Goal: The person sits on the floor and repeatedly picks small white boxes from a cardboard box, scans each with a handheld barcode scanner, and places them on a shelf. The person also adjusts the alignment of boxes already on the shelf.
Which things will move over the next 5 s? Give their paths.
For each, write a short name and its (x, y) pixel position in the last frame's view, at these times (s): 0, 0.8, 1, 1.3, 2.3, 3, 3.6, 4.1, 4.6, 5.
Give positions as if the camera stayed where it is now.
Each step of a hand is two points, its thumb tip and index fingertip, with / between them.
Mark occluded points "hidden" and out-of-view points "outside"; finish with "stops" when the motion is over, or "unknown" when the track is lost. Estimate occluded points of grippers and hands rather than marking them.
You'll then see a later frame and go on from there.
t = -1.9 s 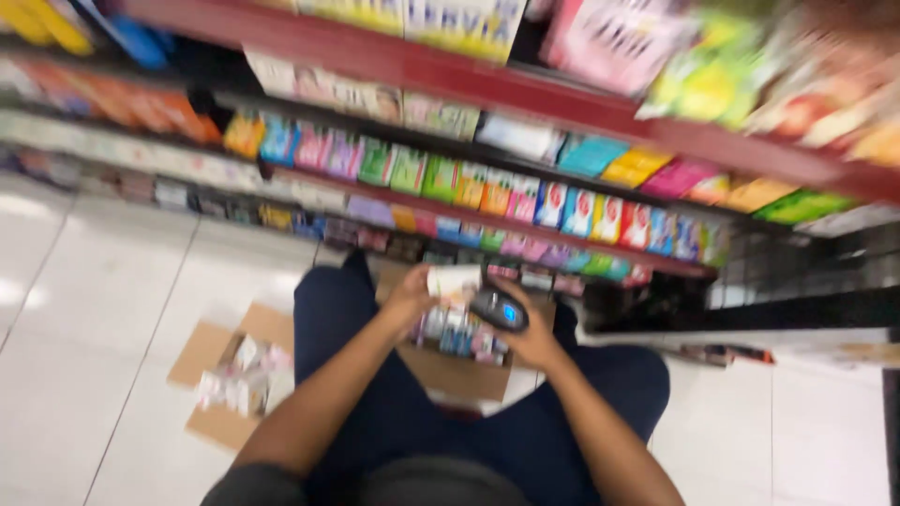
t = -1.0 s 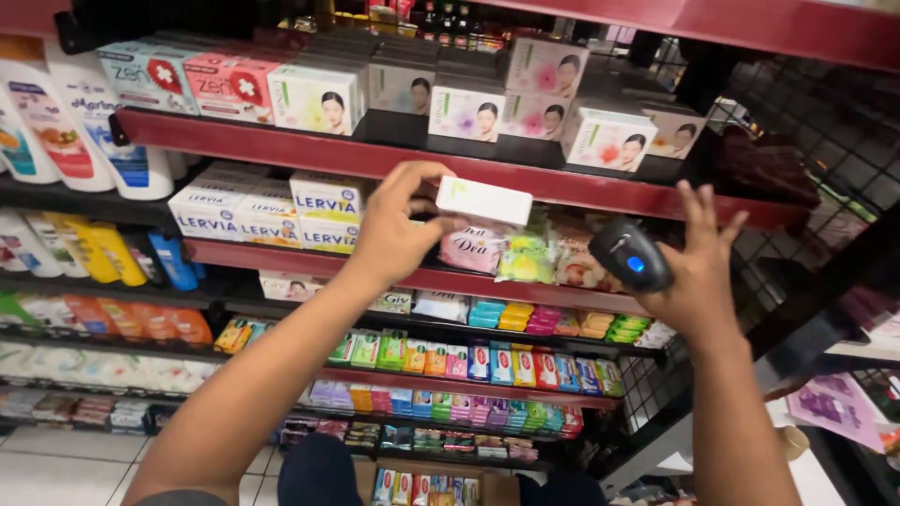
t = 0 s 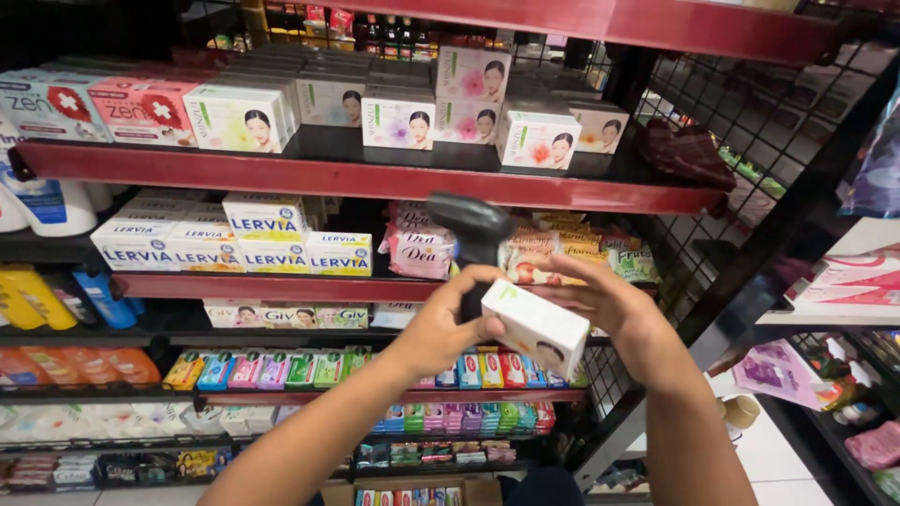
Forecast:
black handheld barcode scanner: (472, 236) (383, 194) (383, 193) (386, 197) (389, 199) (392, 398) outside outside outside outside
white soap box with orange flower: (536, 327) (619, 141) (610, 137) (604, 134) (604, 130) hidden hidden hidden hidden hidden
left hand: (504, 328)/(512, 287) (442, 257)/(437, 242) (440, 256)/(436, 242) (440, 260)/(438, 248) (441, 262)/(439, 253) (397, 455)/(366, 420) outside outside outside outside
right hand: (618, 328)/(548, 260) (626, 151)/(651, 116) (610, 150)/(633, 114) (603, 145)/(627, 109) (603, 154)/(635, 104) (523, 339)/(521, 340) outside outside outside outside

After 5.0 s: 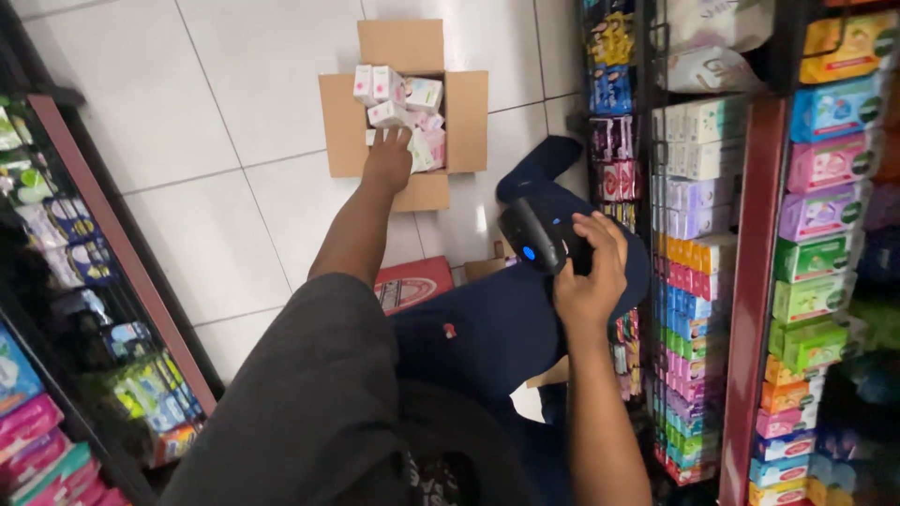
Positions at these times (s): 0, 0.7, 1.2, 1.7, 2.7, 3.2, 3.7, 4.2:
black handheld barcode scanner: (536, 236) (640, 318) (629, 384) (629, 369) (613, 361) (618, 363) (623, 367) (629, 372)
white soap box with orange flower: (408, 145) (477, 145) (707, 304) (619, 300) (608, 290) stops
left hand: (403, 161)/(401, 163) (462, 157)/(466, 150) (683, 275)/(686, 265) (627, 282)/(636, 290) (637, 284)/(622, 274) (606, 300)/(617, 273) (596, 301)/(617, 272) (596, 303)/(618, 274)
right hand: (565, 246)/(580, 229) (622, 319)/(666, 304) (600, 382)/(620, 378) (609, 378)/(633, 374) (602, 376)/(623, 365) (609, 378)/(629, 372) (612, 381)/(632, 376) (617, 384)/(635, 381)

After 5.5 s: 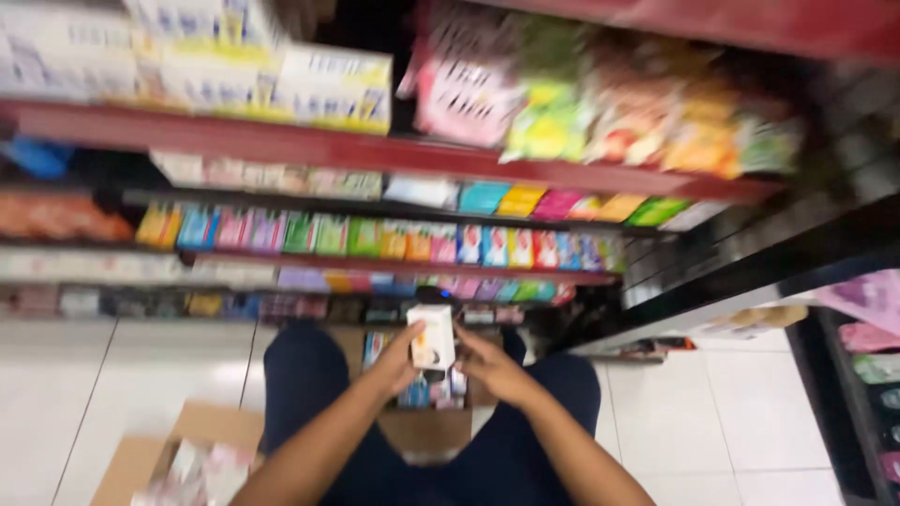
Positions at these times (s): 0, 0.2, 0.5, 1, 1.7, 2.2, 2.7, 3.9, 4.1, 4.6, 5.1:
black handheld barcode scanner: (435, 297) (440, 252) (437, 207) (389, 205) (389, 212) (385, 224) (381, 220) (368, 208) stops
white soap box with orange flower: (432, 337) (459, 310) (708, 293) hidden hidden hidden hidden hidden hidden hidden hidden
left hand: (422, 324)/(442, 322) (444, 306)/(457, 290) (440, 292)/(471, 255) (396, 264)/(428, 253) (395, 269)/(424, 264) (390, 280)/(419, 274) (387, 274)/(415, 275) (380, 275)/(398, 276) stops
right hand: (455, 368)/(454, 327) (462, 343)/(473, 307) (637, 266)/(679, 225) outside outside outside outside outside outside outside outside

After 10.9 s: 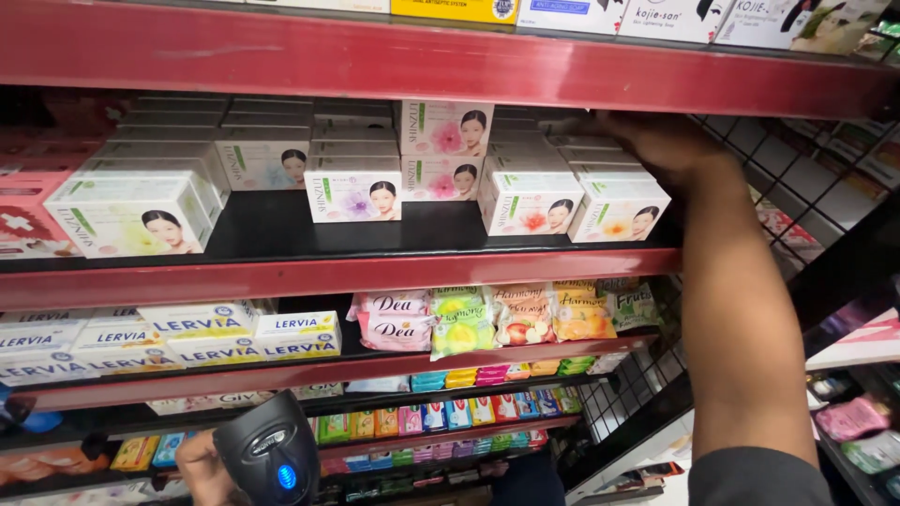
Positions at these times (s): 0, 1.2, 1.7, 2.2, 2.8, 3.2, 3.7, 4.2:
left hand: (247, 460)/(243, 455) outside/(239, 471) (280, 493)/(224, 433) (282, 488)/(230, 430) stops
right hand: (600, 108)/(589, 107) (576, 144)/(567, 99) (513, 218)/(509, 109) (518, 216)/(509, 112) (515, 153)/(512, 102) (490, 112)/(500, 93) (469, 119)/(488, 103) (465, 141)/(485, 93)

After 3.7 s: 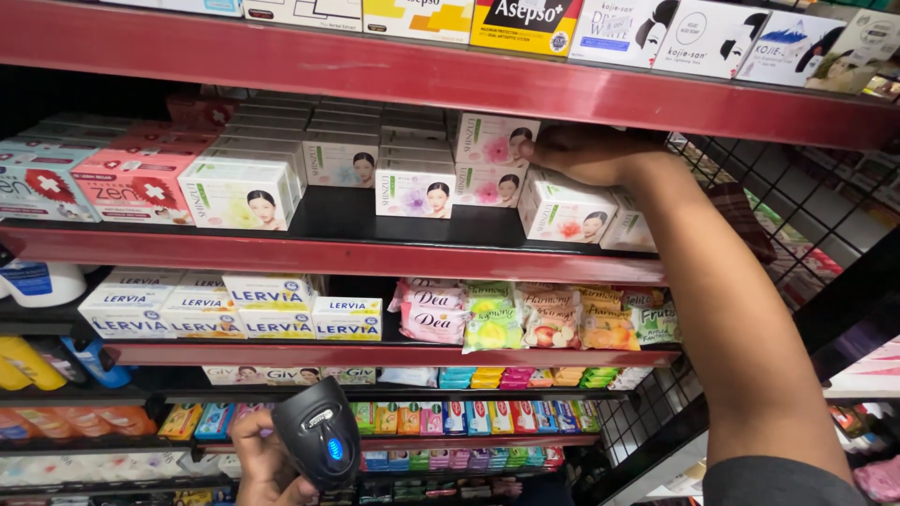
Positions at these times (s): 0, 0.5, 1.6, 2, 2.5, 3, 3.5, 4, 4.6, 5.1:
black handheld barcode scanner: (318, 433) (314, 431) (315, 435) (314, 435) (308, 441) (304, 439) (304, 441) (282, 450) (274, 455) (312, 468)
left hand: (313, 478)/(274, 417) (311, 476)/(272, 417) (309, 484)/(272, 419) (309, 484)/(273, 421) (301, 489)/(267, 426) (299, 490)/(265, 425) (298, 486)/(268, 425) (275, 499)/(245, 436) outside/(236, 441) outside/(275, 449)
right hand: (522, 156)/(536, 145) (517, 174)/(534, 137) (520, 182)/(535, 143) (533, 170)/(541, 145) (550, 246)/(572, 217) (540, 276)/(567, 251) (447, 288)/(482, 249) (325, 282)/(343, 236) (363, 284)/(361, 227) (509, 321)/(534, 264)

